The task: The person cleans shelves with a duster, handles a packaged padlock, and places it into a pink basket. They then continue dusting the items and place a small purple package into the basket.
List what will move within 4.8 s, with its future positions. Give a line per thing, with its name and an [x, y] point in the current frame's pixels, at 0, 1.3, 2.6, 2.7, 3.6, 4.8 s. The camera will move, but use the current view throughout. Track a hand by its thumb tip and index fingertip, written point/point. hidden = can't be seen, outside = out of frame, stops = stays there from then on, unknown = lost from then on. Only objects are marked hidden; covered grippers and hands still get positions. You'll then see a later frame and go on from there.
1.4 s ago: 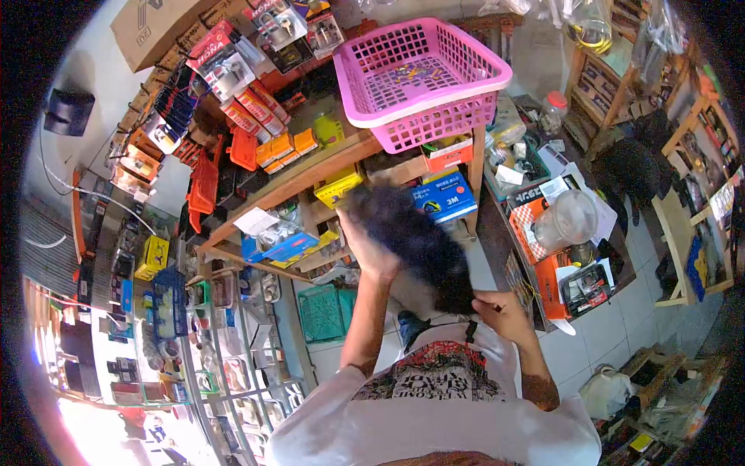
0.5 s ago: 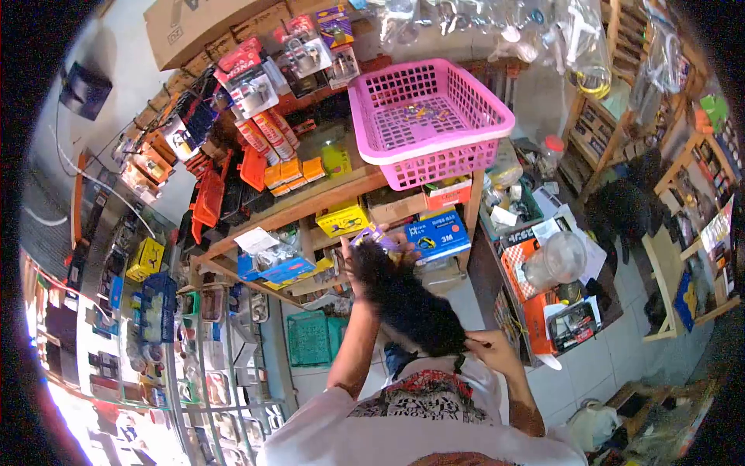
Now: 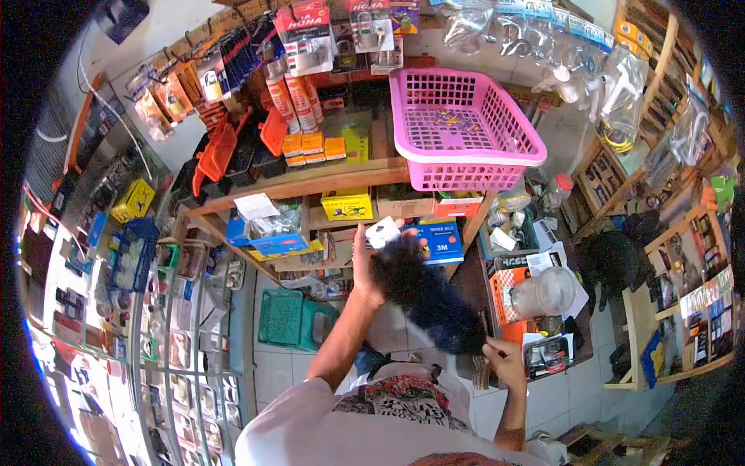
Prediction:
black feather duster with pink handle: [428, 298] [420, 313] [476, 298] [477, 300] [472, 307] [437, 277]
purple and yellow padlock package: [383, 233] [382, 241] [421, 297] hidden hidden [394, 248]
left hand: [360, 225]/[403, 221] [353, 228]/[395, 225] [421, 253]/[448, 265] [423, 253]/[450, 265] [419, 246]/[448, 257] [386, 232]/[419, 218]
right hand: [481, 350]/[482, 341] [473, 360]/[470, 353] [543, 334]/[540, 322] [545, 329]/[542, 317] [538, 341]/[537, 329] [467, 346]/[471, 358]

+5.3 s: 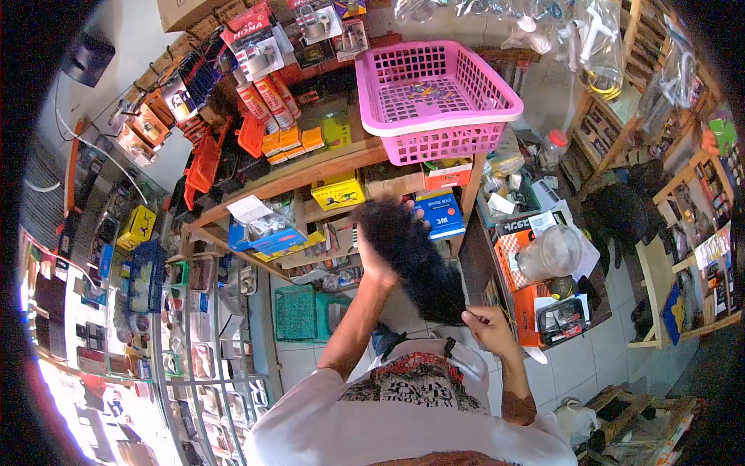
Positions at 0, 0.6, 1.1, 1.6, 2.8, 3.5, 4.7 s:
black feather duster with pink handle: [417, 262] [423, 264] [421, 256] [411, 267] [420, 236] [396, 259] [388, 264]
left hand: [365, 209]/[397, 195] [377, 206]/[402, 200] [349, 211]/[390, 193] [352, 216]/[391, 199] [393, 265]/[435, 251] [357, 214]/[389, 220] [319, 212]/[360, 193]
right hand: [466, 311]/[476, 325] [470, 321]/[478, 331] [463, 317]/[464, 312] [458, 325]/[458, 323] [452, 307]/[455, 317] [446, 339]/[441, 327] [465, 338]/[463, 317]

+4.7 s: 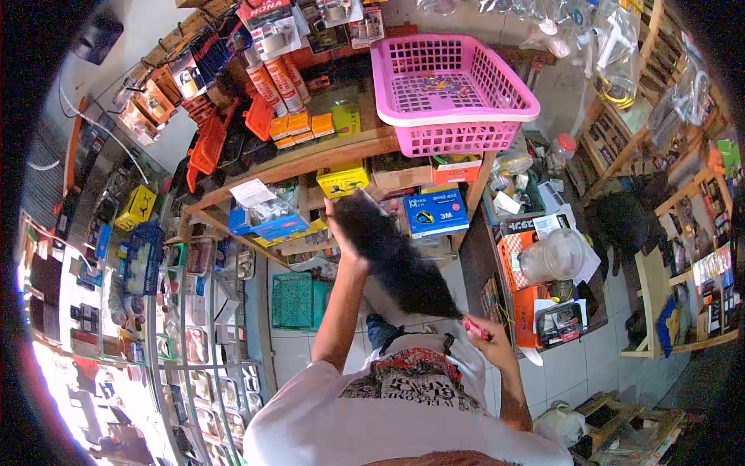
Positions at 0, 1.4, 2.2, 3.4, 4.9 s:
black feather duster with pink handle: [393, 256] [355, 243] [358, 106] stops
purple and yellow padlock package: hidden hidden [307, 240] outside outside
left hand: [327, 199]/[371, 183] [298, 217]/[327, 195] [281, 230]/[306, 224] [311, 168]/[332, 158] [306, 261]/[315, 262]
right hand: [467, 335]/[466, 315] [434, 316]/[431, 298] [369, 157]/[377, 142] outside/[390, 3] [436, 83]/[454, 81]

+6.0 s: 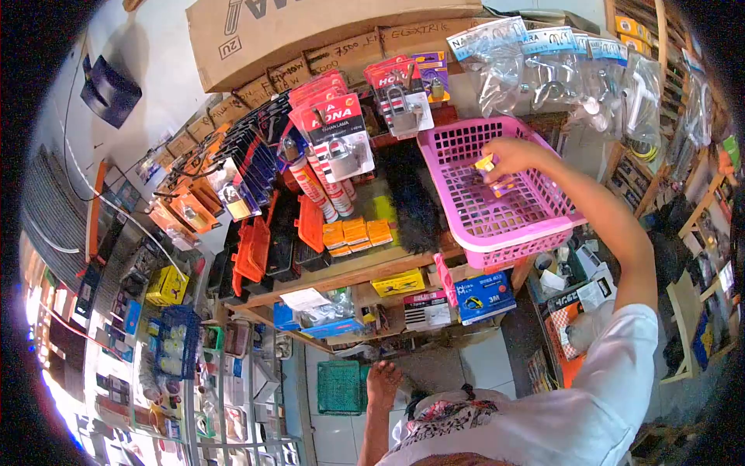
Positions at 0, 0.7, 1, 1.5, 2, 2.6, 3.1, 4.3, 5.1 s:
black feather duster with pink handle: [413, 210] [413, 210] [413, 210] [412, 210] [429, 354] [504, 360] [497, 363] [506, 354] [527, 337]
small purple and yellow package: [494, 175] [413, 365] [377, 368] [391, 377] [401, 383] [475, 335] hidden hidden [491, 326]
left hand: [375, 365]/[383, 365] [404, 348]/[415, 338] [347, 360]/[368, 355] [357, 371]/[386, 360] [372, 382]/[395, 373] [464, 323]/[494, 316] [458, 317]/[493, 311] [476, 305]/[515, 296] [471, 298]/[512, 282]
right hand: [492, 180]/[492, 164] [429, 357]/[421, 358] [468, 310]/[453, 320] [445, 248]/[428, 256] [479, 400]/[484, 403] [531, 415]/[525, 403] [540, 410]/[535, 399] [547, 405]/[543, 394] [560, 394]/[558, 385]

